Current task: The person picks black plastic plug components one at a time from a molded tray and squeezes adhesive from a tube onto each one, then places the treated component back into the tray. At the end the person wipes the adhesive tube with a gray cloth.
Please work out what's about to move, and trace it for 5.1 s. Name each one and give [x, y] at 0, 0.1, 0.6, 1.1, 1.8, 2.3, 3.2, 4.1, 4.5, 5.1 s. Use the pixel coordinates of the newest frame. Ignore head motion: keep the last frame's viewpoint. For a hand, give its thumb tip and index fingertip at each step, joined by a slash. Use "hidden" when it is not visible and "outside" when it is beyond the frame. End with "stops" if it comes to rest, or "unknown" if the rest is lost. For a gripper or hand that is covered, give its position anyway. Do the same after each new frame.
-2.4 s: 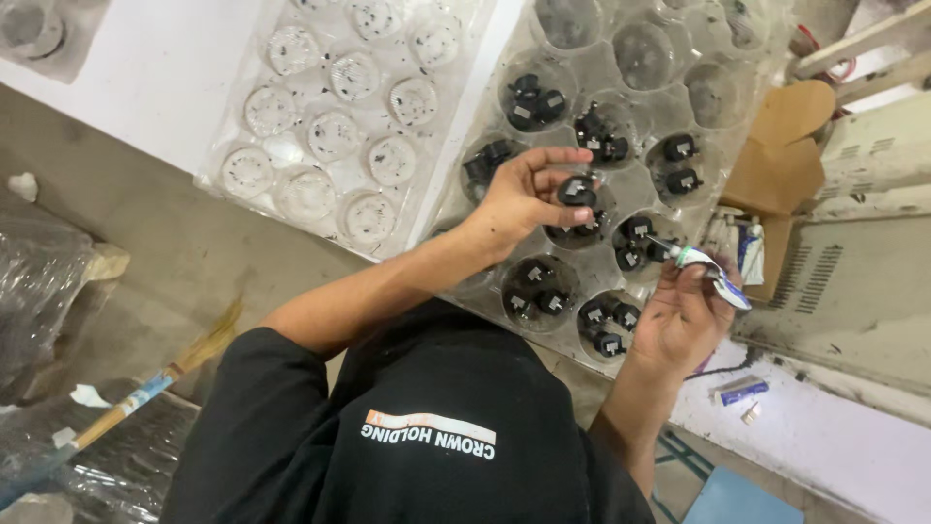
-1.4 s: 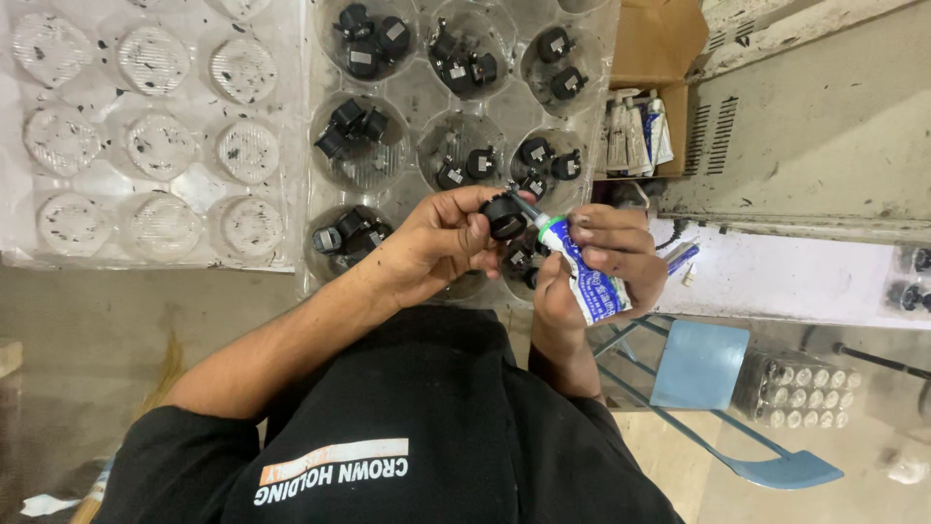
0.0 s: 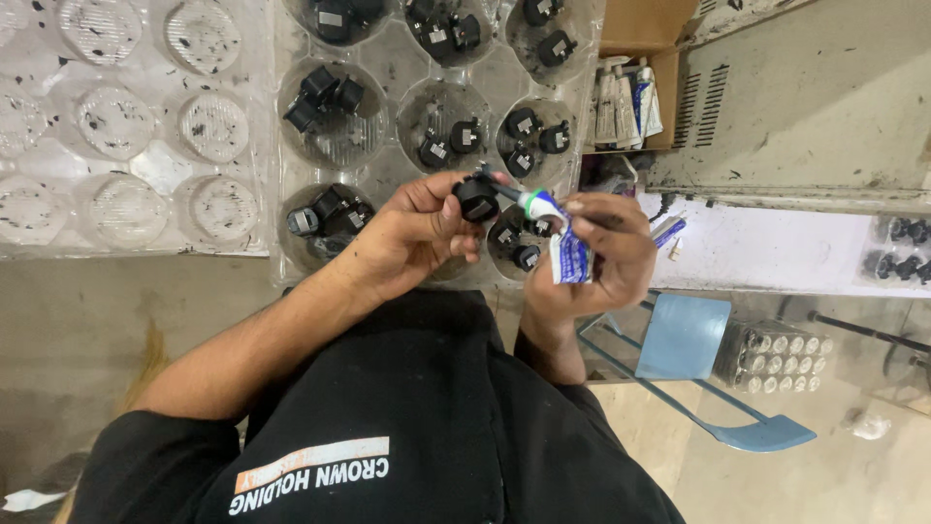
black plug component: [476, 199] [470, 178] [464, 127] [464, 114] [466, 119] [463, 125] [435, 110] stops
black plug component: [465, 32] [465, 32] [465, 32] [465, 32] [465, 32] [465, 32] [465, 32] [472, 92] [477, 128] [470, 149]
crumpled blue and white adhesive tube: [560, 233] [588, 207] [568, 207] [553, 182] [539, 183] [536, 198] [616, 217] [676, 229] [598, 244] [538, 247]
left hand: [460, 200]/[499, 177] [467, 196]/[481, 152] [462, 152]/[462, 100] [468, 145]/[459, 90] [469, 148]/[460, 92] [464, 157]/[452, 104] [420, 117]/[448, 99] unknown
right hand: [583, 224]/[590, 224] [594, 195]/[618, 192] [538, 201]/[574, 189] [533, 164]/[572, 182] [547, 162]/[576, 196] [547, 177]/[575, 214] [617, 214]/[642, 245] [671, 230]/[687, 254] [584, 232]/[629, 260] [545, 228]/[580, 266]

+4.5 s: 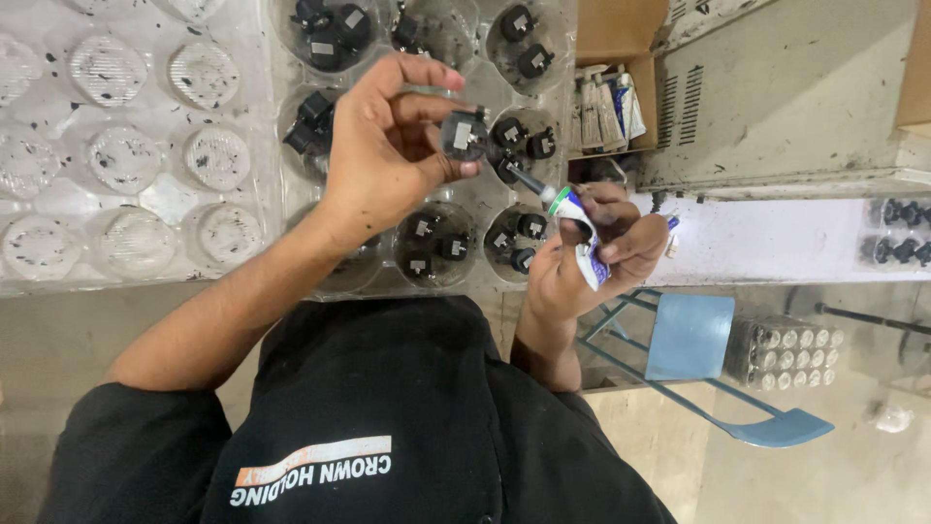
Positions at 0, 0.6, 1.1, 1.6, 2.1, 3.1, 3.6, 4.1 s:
black plug component: [464, 135] [446, 157] [448, 167] [459, 184] [460, 193] [445, 188] stops
crumpled blue and white adhesive tube: [580, 230] [524, 234] [523, 241] [524, 241] [558, 222] [521, 233] [511, 235] [531, 216]
left hand: [468, 159]/[451, 100] [449, 184]/[454, 132] [453, 196]/[455, 142] [462, 207]/[467, 155] [450, 202]/[467, 168] [432, 198]/[465, 170] [434, 197]/[469, 174] [431, 190]/[461, 176]
right hand: [566, 219]/[611, 243] [529, 216]/[564, 249] [535, 226]/[557, 260] [540, 228]/[558, 258] [539, 213]/[589, 229] [519, 215]/[554, 242] [518, 215]/[545, 250] [512, 201]/[563, 224]

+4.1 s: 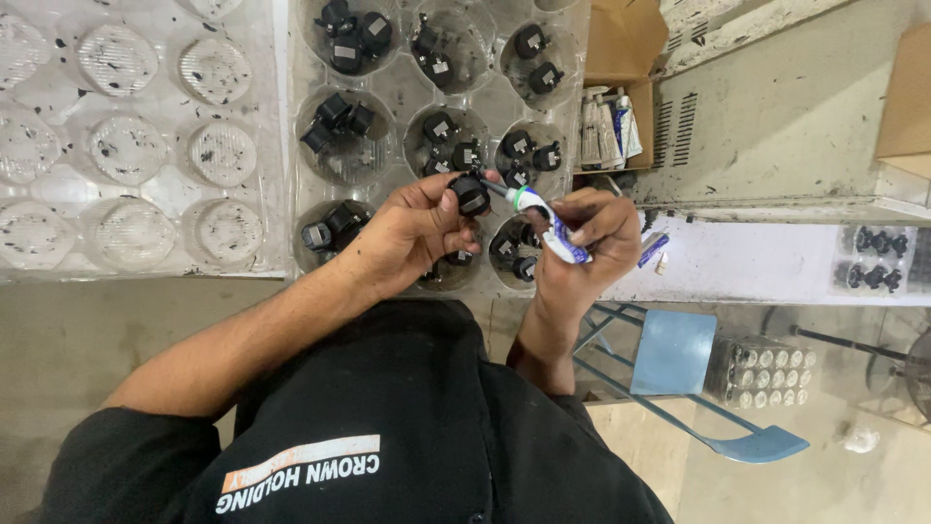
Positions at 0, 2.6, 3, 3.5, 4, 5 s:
gray cloth: hidden [622, 252] [640, 239] [647, 236] [670, 247] [669, 237]
right hand: [534, 208]/[582, 232] [615, 303]/[615, 302] [647, 239]/[669, 240] [662, 235]/[668, 230] [671, 293]/[688, 252] [663, 238]/[667, 227]

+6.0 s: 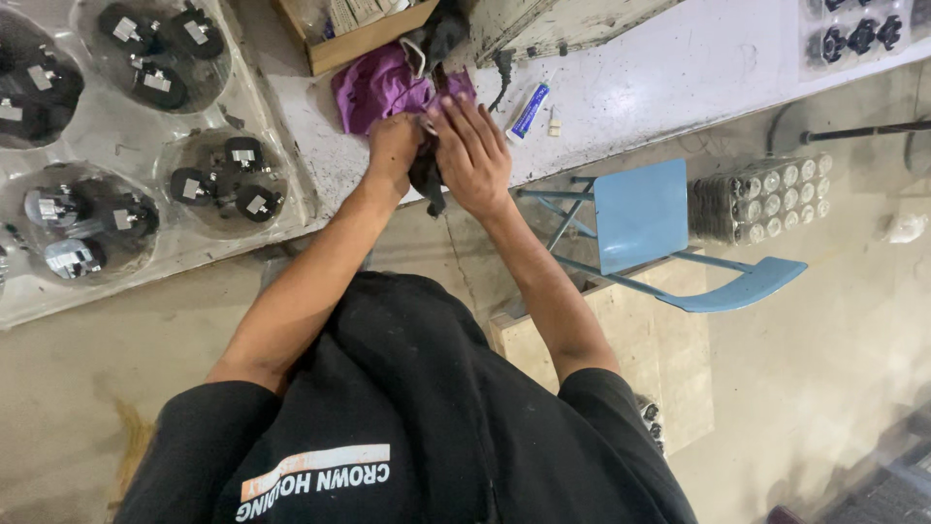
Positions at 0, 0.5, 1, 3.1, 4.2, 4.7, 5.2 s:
full blue and white adhesive tube: [528, 111] [528, 111] [528, 111] [195, 54] outside outside outside
gray cloth: [428, 167] [429, 58] [423, 75] [190, 56] [190, 56] [190, 56] hidden
left hand: [437, 82]/[446, 88] [464, 25]/outside [440, 96]/[430, 33] unknown
right hand: [434, 132]/[429, 96] [520, 107]/[509, 96] [503, 108]/[493, 100] [217, 100]/[221, 67] outside outside outside

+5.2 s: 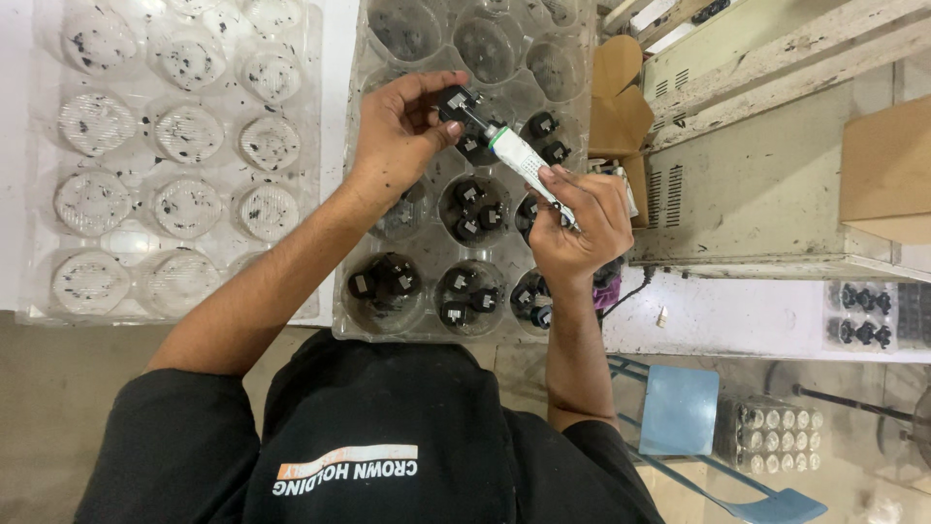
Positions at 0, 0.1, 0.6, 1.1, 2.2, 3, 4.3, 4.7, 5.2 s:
black plug component: [454, 103] [453, 103] [452, 104] [464, 121] [467, 137] [474, 111] hidden [472, 115] [472, 115]
full blue and white adhesive tube: [527, 166] [526, 165] [524, 166] [539, 168] [539, 185] [595, 182] [520, 220] [596, 218] [608, 227]
left hand: [459, 133]/[464, 81] [458, 133]/[463, 81] [455, 130]/[458, 81] [461, 129]/[472, 107] [453, 131]/[484, 122] [490, 127]/[499, 89] [547, 187]/[525, 119] [491, 169]/[468, 133] [496, 159]/[486, 132]
right hand: [543, 189]/[546, 173] [544, 189]/[545, 172] [544, 191]/[542, 174] [544, 182]/[558, 180] [553, 202]/[561, 195] [604, 204]/[613, 182] [545, 230]/[530, 219] [601, 238]/[613, 226] [610, 248]/[622, 235]

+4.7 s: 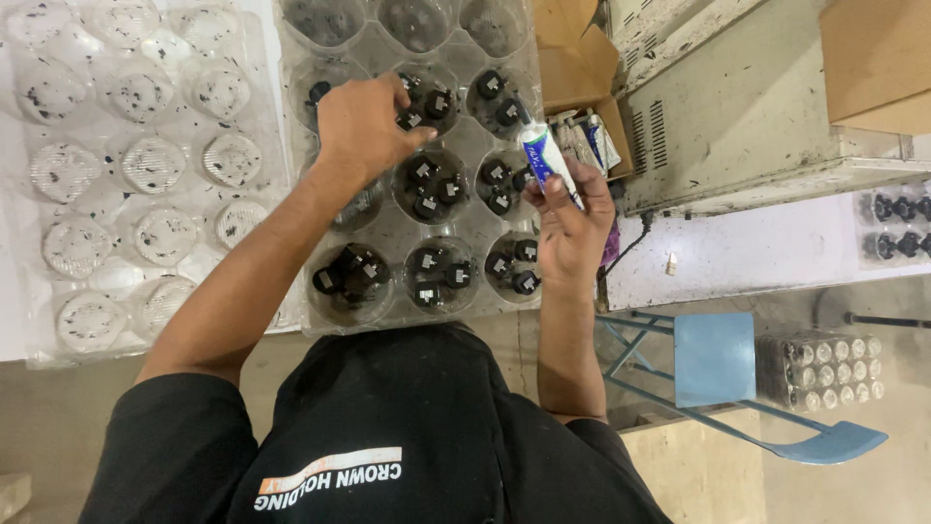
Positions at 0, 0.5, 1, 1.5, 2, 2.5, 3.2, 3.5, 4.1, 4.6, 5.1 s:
black plug component: [410, 118] [425, 107] [424, 119] [420, 139] [421, 157] [422, 157] [422, 157] [419, 144] [411, 109] stops
full blue and white adhesive tube: [548, 163] [562, 170] [531, 173] [506, 186] [484, 189] [488, 193] [493, 199] [512, 192] [495, 179] [479, 170] [481, 172]
left hand: [435, 134]/[403, 102] [439, 122]/[421, 96] [420, 141]/[418, 90] [413, 148]/[428, 126] [404, 158]/[429, 162] [406, 160]/[437, 152] [405, 156]/[442, 147] [407, 148]/[431, 129] [416, 134]/[407, 85] [414, 140]/[411, 88] [415, 142]/[411, 89]
right hand: [556, 183]/[569, 169] [567, 192]/[579, 176] [534, 192]/[560, 189] [514, 198]/[524, 201] [510, 204]/[501, 216] [511, 212]/[503, 224] [517, 213]/[510, 227] [533, 208]/[535, 210] [504, 192]/[520, 199] [499, 183]/[497, 190] [502, 186]/[498, 195]

